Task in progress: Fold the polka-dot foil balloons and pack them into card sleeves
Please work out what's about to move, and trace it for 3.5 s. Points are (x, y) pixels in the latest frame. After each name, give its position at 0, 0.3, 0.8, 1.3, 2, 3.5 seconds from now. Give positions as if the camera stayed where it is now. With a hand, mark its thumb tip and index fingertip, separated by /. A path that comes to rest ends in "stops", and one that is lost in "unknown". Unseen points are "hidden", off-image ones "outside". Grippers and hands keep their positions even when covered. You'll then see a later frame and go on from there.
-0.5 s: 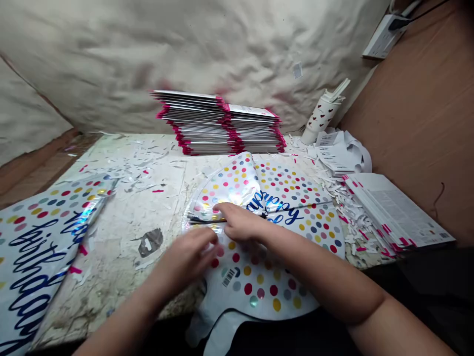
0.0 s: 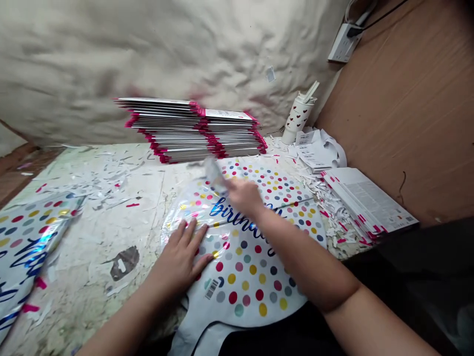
polka-dot birthday foil balloon: (216, 178) (243, 170) (241, 259) (253, 273) (242, 254) (266, 234)
left hand: (209, 254)/(208, 230) (182, 234)/(179, 215) (271, 244)/(274, 222) (279, 245)/(280, 220) (207, 264)/(211, 234) (251, 252)/(250, 259)
right hand: (232, 184)/(231, 186) (282, 216)/(268, 211) (287, 277)/(273, 278) (305, 266)/(294, 274) (281, 223)/(281, 234) (283, 245)/(277, 244)

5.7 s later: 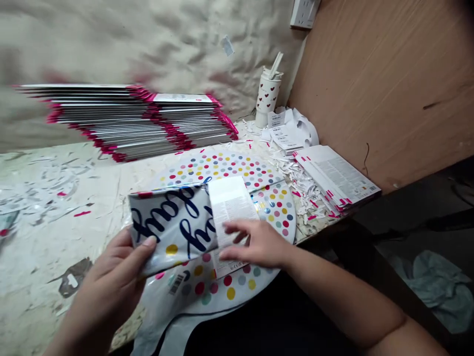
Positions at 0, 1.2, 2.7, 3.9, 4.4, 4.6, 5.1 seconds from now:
polka-dot birthday foil balloon: (174, 225) (238, 195) (229, 212) (225, 216) (208, 204) (189, 201) (188, 230)
white printed card sleeve: (233, 222) (232, 272) (229, 289) (223, 289) (167, 198) (190, 205) (189, 214)
left hand: (171, 242)/(163, 225) (235, 280)/(236, 282) (240, 249)/(243, 254) (236, 241)/(239, 246) (188, 233)/(176, 206) unknown
right hand: (221, 270)/(214, 236) (244, 195)/(240, 187) (226, 211)/(220, 208) (218, 217)/(212, 217) (224, 215)/(215, 212) (222, 219)/(219, 198) (213, 235)/(206, 207)

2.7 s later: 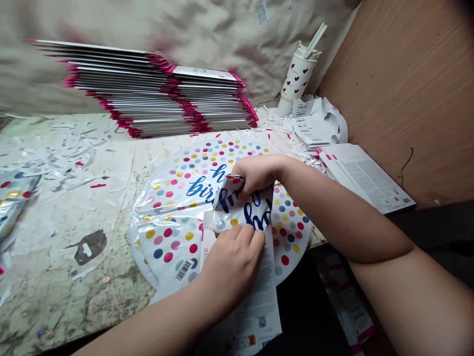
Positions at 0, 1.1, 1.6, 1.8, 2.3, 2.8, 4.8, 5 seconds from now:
polka-dot birthday foil balloon: (244, 205) (242, 209) (234, 198) (211, 190) (208, 225) hidden hidden hidden
white printed card sleeve: (241, 287) (236, 287) (187, 185) (211, 195) (209, 206) (195, 224) (214, 261) (218, 229)
left hand: (254, 246)/(256, 251) (252, 238)/(254, 244) (209, 229)/(202, 198) unknown
right hand: (242, 204)/(235, 198) (235, 209)/(228, 209) (251, 214)/(241, 208) (246, 216)/(244, 191) (236, 235)/(230, 201) (246, 246)/(237, 179) (251, 257)/(229, 249) (253, 257)/(238, 250)

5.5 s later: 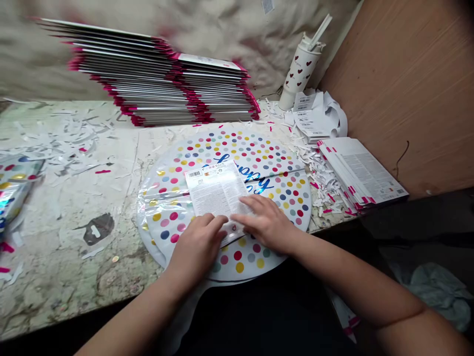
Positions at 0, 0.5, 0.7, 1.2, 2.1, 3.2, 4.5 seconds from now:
white printed card sleeve: (218, 201) (224, 201) (218, 201) (216, 196) (279, 148) (208, 54) (212, 59)
left hand: (225, 233)/(228, 225) (227, 283)/(226, 301) (220, 232)/(232, 237) (206, 219)/(213, 216) (244, 167)/(247, 143) (213, 67)/(218, 54) (234, 150)/(235, 151)
right hand: (244, 228)/(237, 221) (239, 235)/(227, 222) (226, 233)/(220, 220) (235, 237)/(226, 227) (330, 145)/(325, 146) (318, 176)/(313, 173) (305, 217)/(303, 195)

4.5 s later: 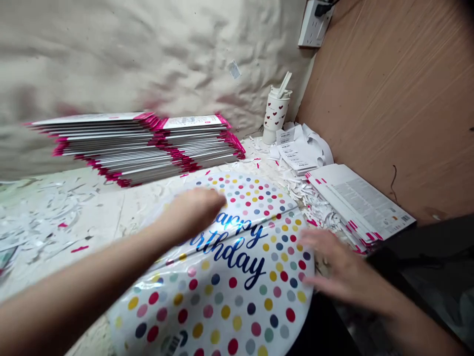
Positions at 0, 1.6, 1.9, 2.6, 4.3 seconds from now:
polka-dot birthday foil balloon: (222, 252) (215, 267) (218, 266) (214, 203) (192, 228)
right hand: (309, 276)/(302, 247) (284, 307)/(263, 307) outside (283, 196)/(286, 204) (156, 289)/(120, 273)

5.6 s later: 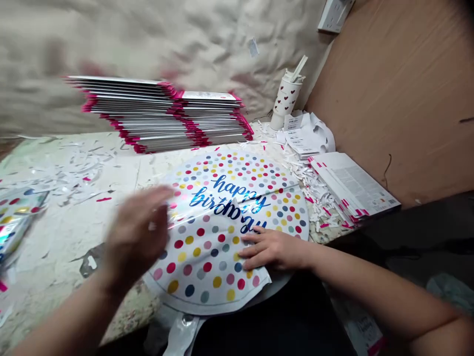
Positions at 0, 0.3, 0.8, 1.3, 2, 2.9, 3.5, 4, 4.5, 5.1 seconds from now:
polka-dot birthday foil balloon: (207, 257) (212, 250) (207, 240) (216, 239) (225, 237) (265, 227) (258, 225) (247, 225) (260, 205) (273, 184)
white printed card sleeve: (354, 183) (354, 183) (354, 183) (354, 183) (354, 183) (354, 183) (354, 183) (352, 178) (269, 226) (257, 253)
right hand: (259, 263)/(242, 271) (267, 249)/(256, 255) (243, 204)/(248, 216) (225, 242)/(220, 214) (267, 254)/(263, 237) (283, 217)/(280, 208) (252, 233)/(257, 207) (395, 214)/(375, 194) (251, 268)/(255, 228) (278, 190)/(282, 189)

